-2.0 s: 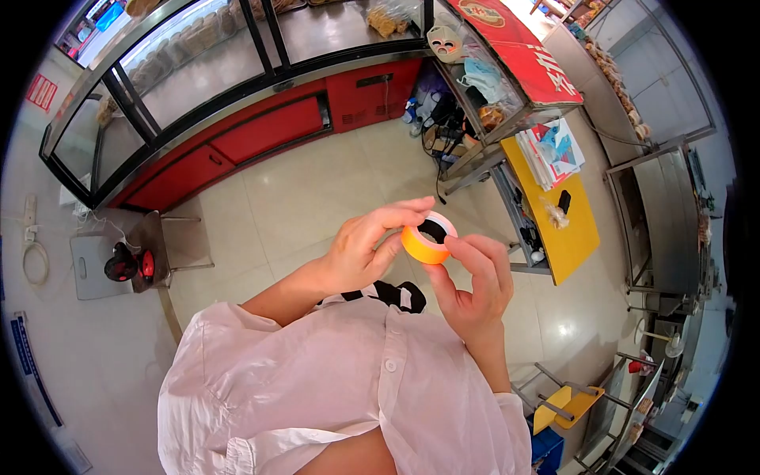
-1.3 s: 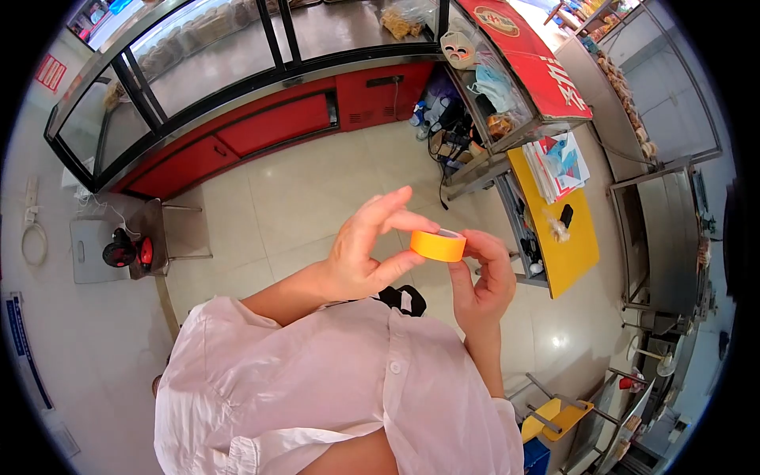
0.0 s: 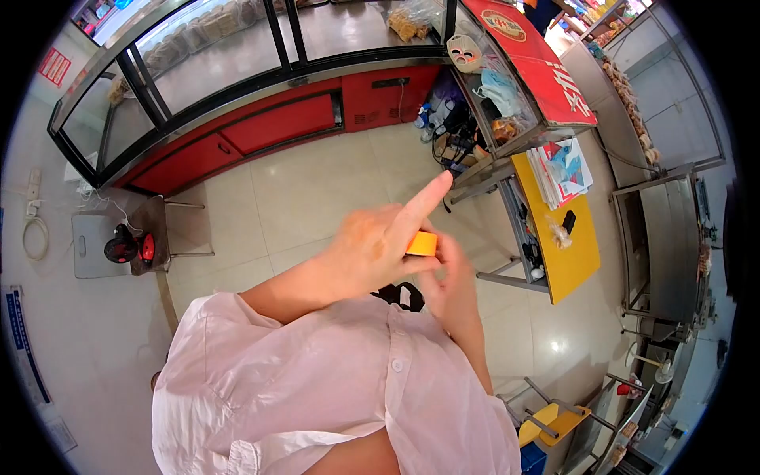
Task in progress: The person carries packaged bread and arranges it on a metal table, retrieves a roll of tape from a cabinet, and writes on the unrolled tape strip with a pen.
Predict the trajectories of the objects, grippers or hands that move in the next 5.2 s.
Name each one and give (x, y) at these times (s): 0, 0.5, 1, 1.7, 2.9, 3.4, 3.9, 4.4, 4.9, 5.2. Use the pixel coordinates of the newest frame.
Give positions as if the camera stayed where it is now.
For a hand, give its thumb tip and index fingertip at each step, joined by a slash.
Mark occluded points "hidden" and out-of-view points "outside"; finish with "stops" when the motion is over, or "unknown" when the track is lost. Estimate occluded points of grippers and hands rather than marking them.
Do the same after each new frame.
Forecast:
orange label tape roll: (422, 243) (433, 253) (420, 244) (400, 231) (400, 219) (408, 210) (408, 204) (411, 213) (410, 223) (408, 230)
left hand: (432, 266)/(445, 177) (414, 277)/(434, 216) (421, 268)/(436, 234) (407, 250)/(417, 218) (411, 232)/(420, 206) (413, 225)/(426, 197) (414, 219)/(426, 192) (414, 224)/(430, 199) (409, 227)/(424, 212) (409, 234)/(423, 222)
right hand: (419, 263)/(424, 234) (435, 269)/(447, 241) (417, 254)/(430, 219) (433, 247)/(437, 245) (429, 232)/(433, 230) (436, 226)/(442, 224) (445, 227)/(453, 219) (439, 226)/(447, 227) (436, 236)/(448, 238) (439, 247)/(446, 244)

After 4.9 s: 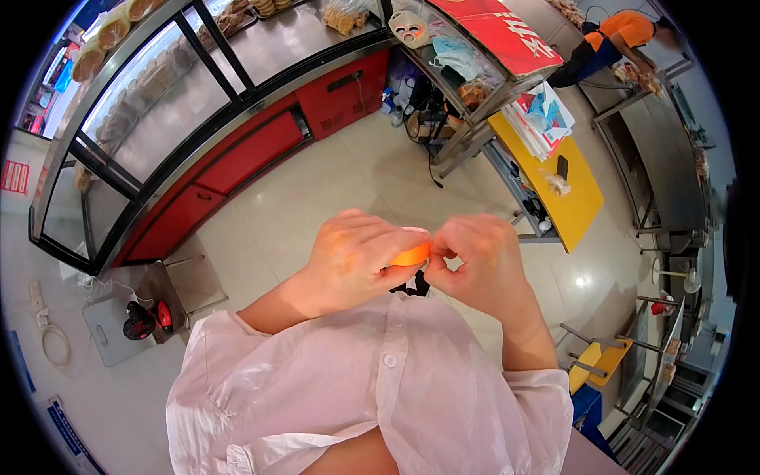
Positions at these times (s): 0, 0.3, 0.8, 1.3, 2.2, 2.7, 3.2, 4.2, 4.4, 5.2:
orange label tape roll: (410, 252) (410, 258) (400, 254) (397, 249) (398, 238) (395, 235) (398, 243) (402, 244) (405, 241) (399, 239)
small orange sticker piece: hidden hidden (438, 256) hidden hidden (380, 269) (383, 278) (371, 274) (376, 272) (356, 262)
left hand: (410, 254)/(421, 239) (412, 262)/(423, 249) (404, 269)/(418, 253) (404, 258)/(413, 238) (404, 253)/(409, 226) (406, 247)/(413, 224) (402, 253)/(414, 232) (406, 263)/(411, 237) (409, 260)/(412, 230) (398, 256)/(411, 221)
right hand: (439, 256)/(452, 257) (446, 264)/(451, 261) (447, 266)/(449, 262) (444, 257)/(446, 253) (401, 271)/(396, 261) (429, 249)/(432, 242) (428, 250)/(435, 252) (437, 249)/(436, 251) (435, 248)/(437, 250) (421, 249)/(427, 251)

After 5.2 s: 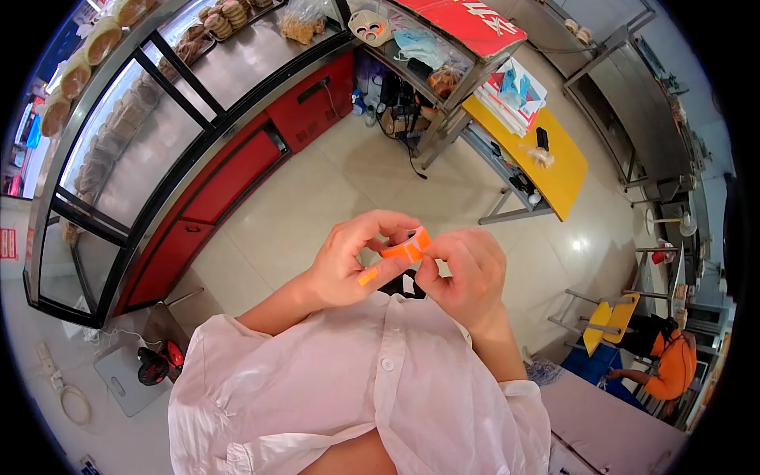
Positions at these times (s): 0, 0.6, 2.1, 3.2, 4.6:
orange label tape roll: (406, 246) (403, 238) (417, 242) (497, 187) (548, 157)
small orange sticker piece: (368, 277) (379, 277) (388, 268) hidden hidden
left hand: (408, 263)/(415, 227) (401, 250)/(411, 208) (413, 260)/(415, 204) (498, 179)/(501, 186) (546, 151)/(544, 162)
right hand: (428, 251)/(436, 253) (421, 253)/(429, 253) (442, 248)/(439, 251) (520, 204)/(514, 199) (563, 155)/(567, 143)

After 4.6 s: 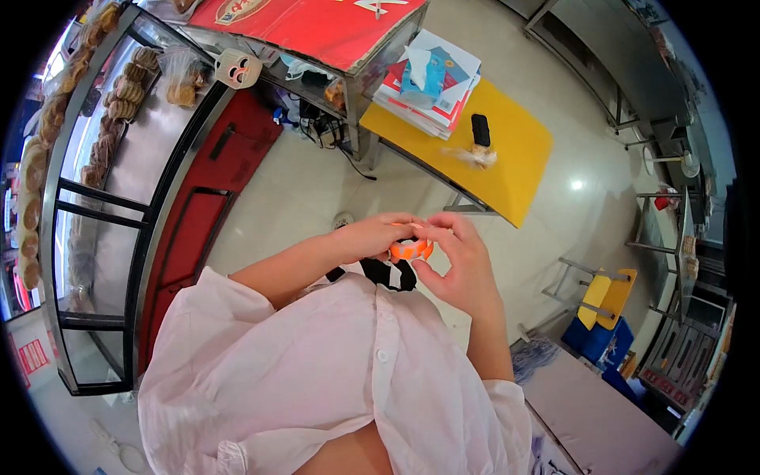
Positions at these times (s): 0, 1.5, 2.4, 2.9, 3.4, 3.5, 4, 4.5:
orange label tape roll: (410, 248) (448, 208) (502, 163) (513, 156) (511, 156) (511, 156) (505, 164) (509, 173)
small orange sticker piece: hidden (425, 205) (490, 173) (507, 165) (483, 195) (483, 196) hidden hidden
left hand: (416, 227)/(424, 233) (451, 203)/(455, 197) (508, 167)/(503, 164) (513, 162)/(515, 157) (488, 194)/(503, 187) stops
right hand: (425, 252)/(431, 233) (452, 226)/(459, 213) (493, 193)/(490, 190) (500, 188)/(500, 191) (500, 197)/(503, 195) (492, 197)/(497, 194) (482, 201)/(484, 201) (530, 220)/(529, 227)

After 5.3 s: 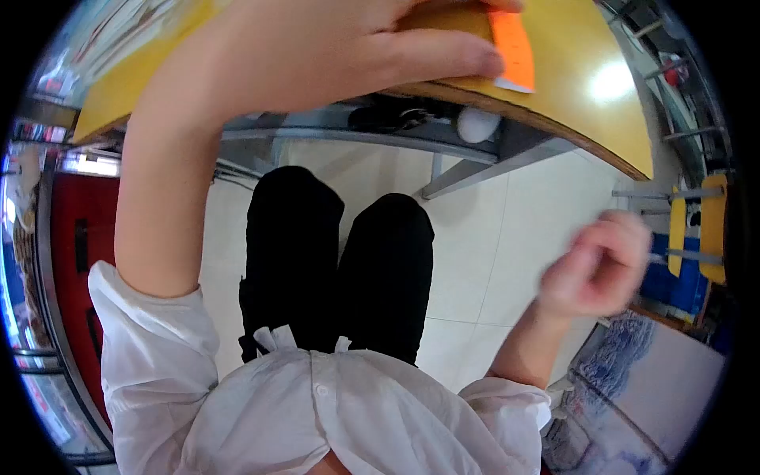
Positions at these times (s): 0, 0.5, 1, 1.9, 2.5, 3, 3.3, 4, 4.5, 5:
orange label tape roll: (511, 45) (541, 45) (539, 41) outside outside outside outside stops
clear ballpoint pen: hidden hidden hidden (678, 261) hidden outside (659, 30) (654, 56) stops
left hand: (502, 79)/outside (480, 63)/(479, 8) (464, 82)/(471, 29) (487, 46)/outside (467, 111)/(543, 16) (396, 128)/(526, 22) (424, 104)/(524, 45) (439, 94)/(520, 42) (440, 89)/(514, 42) (441, 80)/(510, 49)
right hand: (578, 216)/(587, 214) (444, 153)/(455, 122) (396, 58)/(399, 38) (714, 310)/(675, 251) unknown

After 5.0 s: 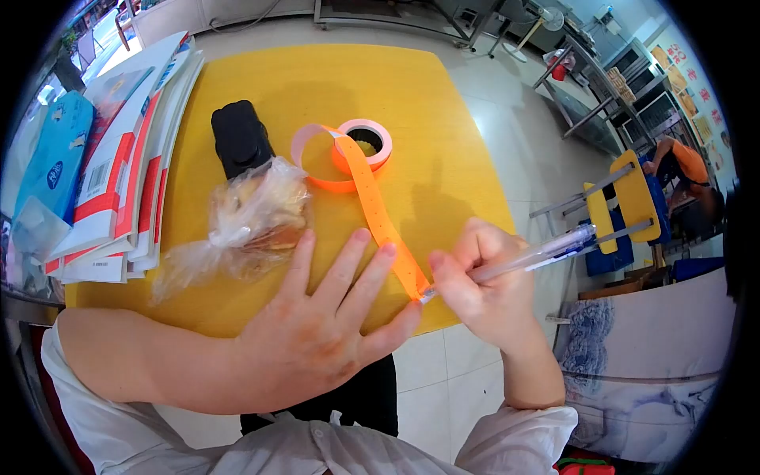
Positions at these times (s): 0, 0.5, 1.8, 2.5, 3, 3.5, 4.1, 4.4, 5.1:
clear ballpoint pen: (511, 262) (511, 267) (515, 261) (512, 264) (525, 248) (528, 255) (500, 248) (499, 255) (496, 263)
left hand: (374, 333)/(409, 305) (373, 335)/(409, 306) (369, 337)/(411, 306) (369, 338)/(411, 306) (373, 338)/(410, 310) (369, 337)/(401, 322) (354, 330)/(383, 293) (356, 328)/(385, 293) (361, 330)/(388, 293)
right hand: (431, 258)/(470, 277) (432, 262)/(472, 278) (438, 253)/(475, 274) (439, 256)/(476, 277) (463, 232)/(493, 262) (467, 234)/(493, 262) (421, 239)/(463, 264) (422, 245)/(463, 269) (410, 253)/(452, 272)

